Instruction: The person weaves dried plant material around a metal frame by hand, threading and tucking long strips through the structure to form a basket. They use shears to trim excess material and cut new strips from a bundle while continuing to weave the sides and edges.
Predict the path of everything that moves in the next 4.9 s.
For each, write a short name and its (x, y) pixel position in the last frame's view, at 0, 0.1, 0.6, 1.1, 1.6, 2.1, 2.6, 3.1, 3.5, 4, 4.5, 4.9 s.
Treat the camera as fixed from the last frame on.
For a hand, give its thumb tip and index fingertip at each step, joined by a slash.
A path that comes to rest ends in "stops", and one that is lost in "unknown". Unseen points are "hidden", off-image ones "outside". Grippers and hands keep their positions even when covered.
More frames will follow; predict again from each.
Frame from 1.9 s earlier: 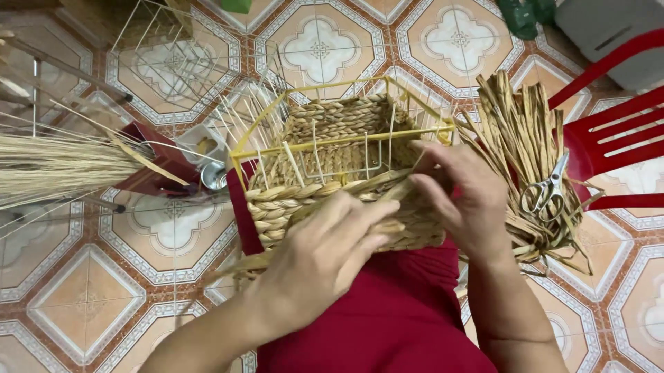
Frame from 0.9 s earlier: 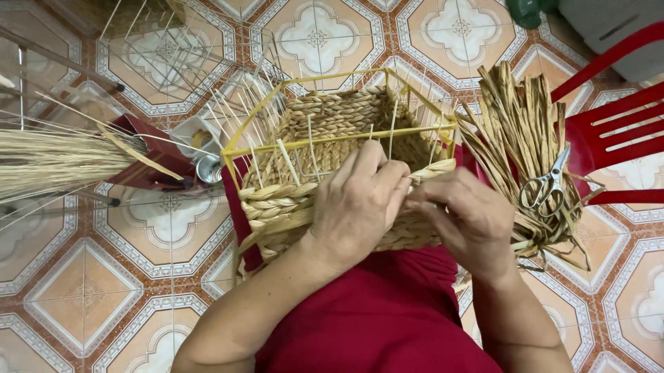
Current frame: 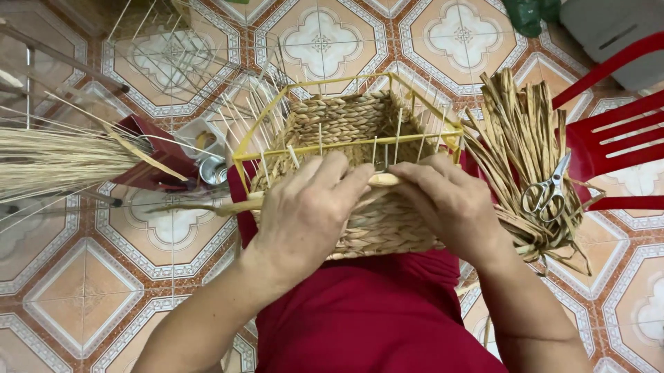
long pale dried plant strip: (244, 206) (383, 178) (248, 177) (308, 148) (304, 190) (280, 197) (289, 201) (360, 185) (292, 186) (307, 211) (263, 207) (283, 195)
long tan dried plant strip: (324, 226) (331, 221) (366, 198) (393, 195) (397, 192) (385, 205) (395, 191) (349, 162) (313, 139) (310, 178) (355, 196) (363, 187)
left hand: (362, 191)/(367, 173) (365, 186)/(372, 170) (362, 179)/(366, 168) (385, 180)/(380, 176) (407, 151)/(389, 153) (388, 203)/(384, 184) (375, 200)/(357, 188) (342, 211)/(329, 193) (367, 214)/(358, 195) (387, 219)/(387, 207) (335, 198)/(335, 187) (331, 199)/(334, 182)
right hand: (400, 187)/(399, 163) (399, 180)/(398, 164) (400, 179)/(404, 164) (413, 168)/(417, 159) (419, 167)/(421, 160) (399, 168)/(395, 158) (412, 158)/(418, 147) (379, 190)/(374, 171) (391, 171)/(394, 161) (387, 173)/(386, 162) (377, 175)/(382, 168) (397, 176)/(398, 163)

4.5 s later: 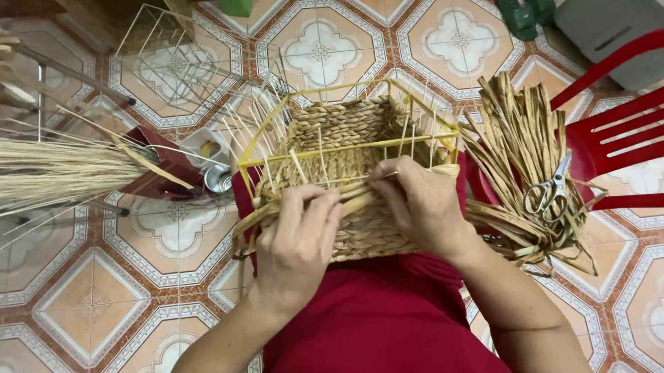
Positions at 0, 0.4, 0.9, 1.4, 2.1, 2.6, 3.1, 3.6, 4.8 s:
woven basket with yellow metal frame: (348, 171) (348, 171) (347, 172) (349, 177) (358, 173) (357, 169) (348, 168) (346, 171) (353, 156)
long pale dried plant strip: (265, 214) (279, 202) (315, 221) (336, 166) (306, 214) (271, 201) (284, 263) (314, 263) (383, 127)
long tan dried plant strip: (355, 203) (358, 194) (274, 222) (337, 200) (354, 253) (350, 233) (348, 200) hidden (328, 153)
left hand: (335, 205)/(334, 195) (331, 206)/(334, 190) (350, 257)/(319, 241) (336, 208)/(326, 188) (330, 224)/(330, 202) (359, 196)/(347, 186) (358, 203)/(354, 186) (361, 215)/(355, 198) (361, 156)/(347, 121)
right hand: (376, 182)/(380, 175) (396, 183)/(396, 170) (369, 185)/(371, 173) (366, 183)/(373, 169) (378, 214)/(372, 180) (387, 205)/(384, 179) (358, 159)/(341, 165) (365, 181)/(363, 178) (399, 113)/(396, 108)

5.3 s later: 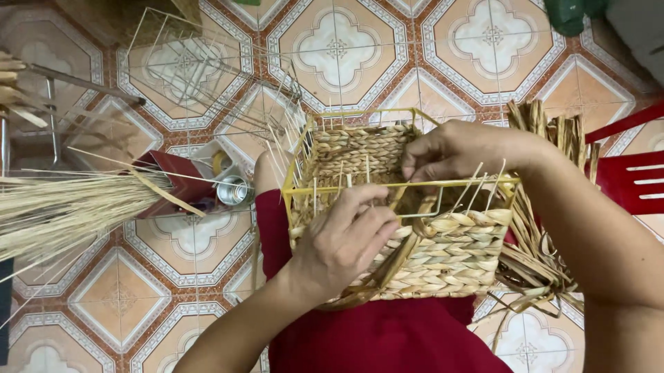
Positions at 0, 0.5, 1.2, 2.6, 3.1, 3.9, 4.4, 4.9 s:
woven basket with yellow metal frame: (394, 205) (390, 202) (391, 204) (396, 197) (391, 183) (387, 181) (388, 191) (384, 190)
long pale dried plant strip: (399, 195) (392, 215) (392, 224) (309, 208) (309, 208) (309, 208) (292, 215) (345, 187)
long tan dried plant strip: (394, 264) (394, 264) (394, 264) (394, 264) (394, 264) (379, 257) (375, 244) (279, 275)
left hand: (396, 223)/(385, 211) (376, 219)/(368, 212) (374, 230)/(366, 225) (211, 245)/(209, 234) (306, 197)/(292, 167) (340, 263)/(333, 254) (359, 233)/(365, 201) (305, 205)/(329, 211)
right hand: (414, 184)/(406, 176) (389, 202)/(380, 206) (397, 216)/(387, 217) (411, 193)/(439, 151) (424, 186)/(436, 164) (420, 161)/(427, 158) (445, 194)/(452, 180) (370, 213)/(376, 204)

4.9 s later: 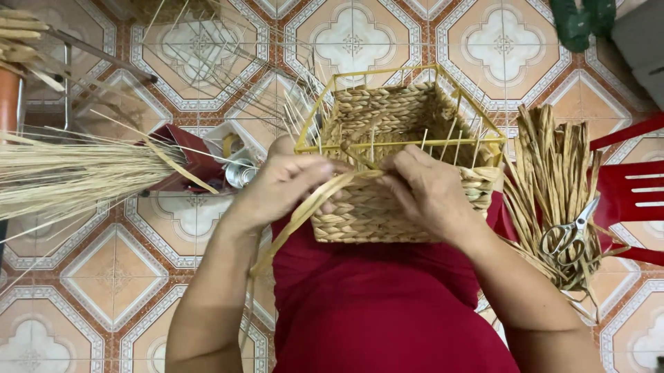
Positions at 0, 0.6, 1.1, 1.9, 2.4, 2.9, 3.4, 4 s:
long pale dried plant strip: (358, 157) (348, 169) (341, 186) (316, 170) (296, 170) (315, 173) (305, 169) (284, 187)
long tan dried plant strip: (301, 212) (292, 231) (231, 265) (135, 257) (203, 267) (218, 257) (223, 247) (218, 262)
left hand: (323, 163)/(345, 172) (388, 226)/(390, 208) (330, 198)/(329, 187) (333, 207)/(321, 191) (354, 197)/(342, 192) (354, 186)/(349, 174) (350, 181)/(334, 174) (345, 193)/(335, 174)
right hand: (382, 180)/(390, 170) (378, 175)/(384, 163) (379, 177)/(384, 172) (364, 177)/(366, 170) (370, 176)/(375, 162) (374, 172)/(378, 159) (378, 173)/(382, 161) (372, 184)/(363, 171)

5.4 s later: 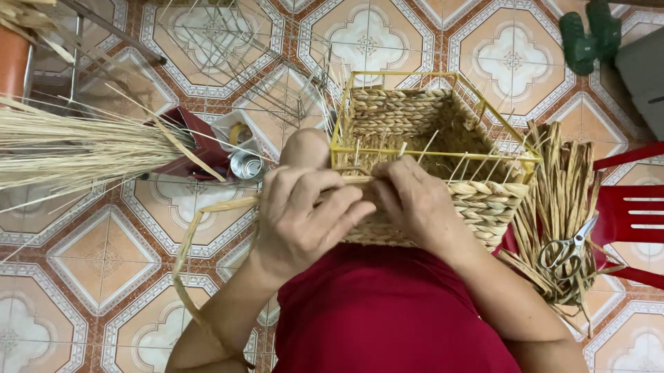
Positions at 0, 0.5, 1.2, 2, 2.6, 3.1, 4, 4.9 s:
long pale dried plant strip: (348, 180) (284, 192) (284, 211) (273, 194) (334, 165) (286, 178) (336, 179) (310, 198)
long tan dried plant strip: (192, 233) (258, 240) (232, 246) (201, 254) (182, 275) (240, 203) (255, 218) (327, 192)
left hand: (364, 199)/(356, 183) (376, 199)/(362, 187) (370, 199)/(371, 189) (346, 200)/(344, 179) (344, 187)/(332, 175) (346, 180)/(349, 173) (337, 206)/(327, 186) (326, 174)/(334, 164)
right hand: (374, 186)/(379, 175) (381, 181)/(387, 171) (381, 178)/(382, 169) (378, 173)/(383, 164) (361, 175)/(366, 168) (366, 169)/(370, 161) (362, 175)/(366, 158) (348, 181)/(348, 171)

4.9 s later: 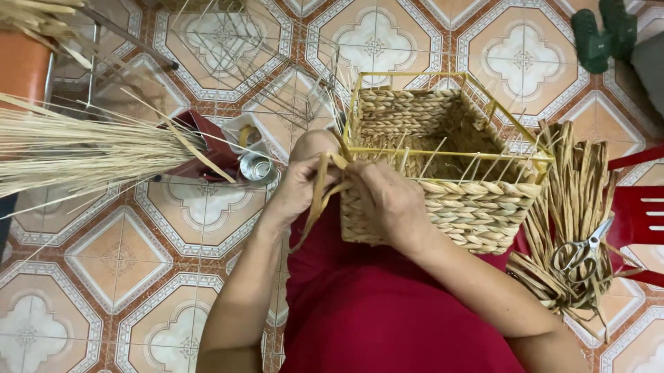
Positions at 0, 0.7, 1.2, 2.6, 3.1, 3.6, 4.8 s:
woven basket with yellow metal frame: (438, 164) (427, 163) (424, 161) (426, 165) (425, 169) (429, 168) (418, 172)
metal shears: (584, 249) (584, 249) (584, 249) (584, 249) (584, 249) (585, 238) (642, 238)
long pale dried plant strip: (316, 197) (338, 198) (304, 164) stops
long tan dried plant strip: (334, 191) (309, 210) (307, 205) (371, 189) (343, 183) stops
left hand: (333, 173)/(341, 164) (330, 161)/(340, 159) (317, 153)/(316, 150) (308, 186)/(321, 167) (323, 193)/(321, 179) (313, 188)/(312, 178) (371, 188)/(377, 183)
right hand: (354, 179)/(354, 169) (359, 200)/(351, 170) (522, 188)/(536, 168) (512, 211)/(523, 191) (577, 199)/(576, 189) (550, 244)/(559, 246) (646, 216)/(655, 218)

